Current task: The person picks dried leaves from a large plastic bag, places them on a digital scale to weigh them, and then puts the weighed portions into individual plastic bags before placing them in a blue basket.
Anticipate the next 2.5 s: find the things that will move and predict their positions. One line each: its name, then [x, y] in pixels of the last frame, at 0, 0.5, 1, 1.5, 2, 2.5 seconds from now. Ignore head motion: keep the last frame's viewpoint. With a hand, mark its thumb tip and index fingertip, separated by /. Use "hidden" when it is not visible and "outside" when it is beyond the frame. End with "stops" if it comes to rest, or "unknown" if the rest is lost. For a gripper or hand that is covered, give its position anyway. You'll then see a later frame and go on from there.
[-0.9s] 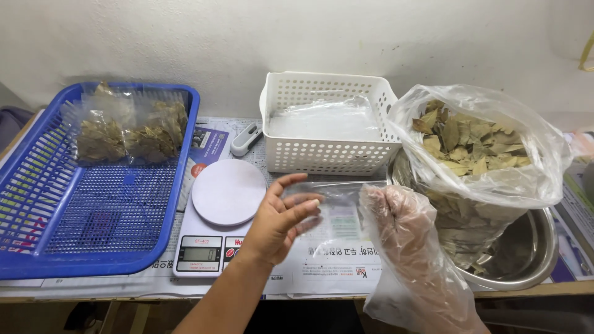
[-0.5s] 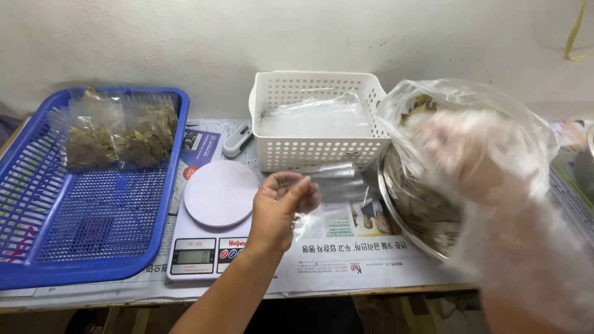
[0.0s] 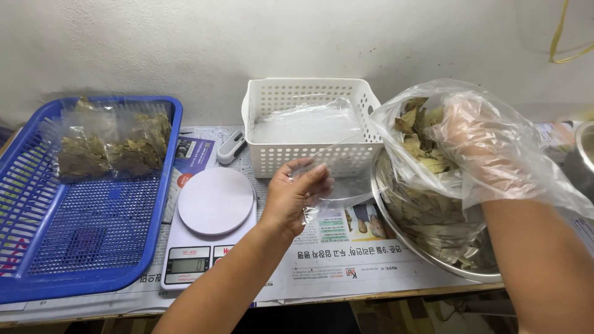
small clear plastic bag: [339, 178] [352, 173] [362, 169] [375, 170] [387, 145] [387, 123]
handful of dried bay leaves: hidden [439, 120] [454, 93] [446, 91] [467, 92] [476, 90]
left hand: [321, 168]/[308, 162] [340, 152]/[325, 149] [346, 147]/[328, 143] [356, 157]/[353, 148] [366, 134]/[350, 127] [372, 120]/[346, 114]
right hand: [439, 123]/[441, 116] [445, 123]/[455, 111] [478, 88]/[467, 94] [475, 110]/[452, 116] [491, 100]/[463, 107] [487, 99]/[476, 87]

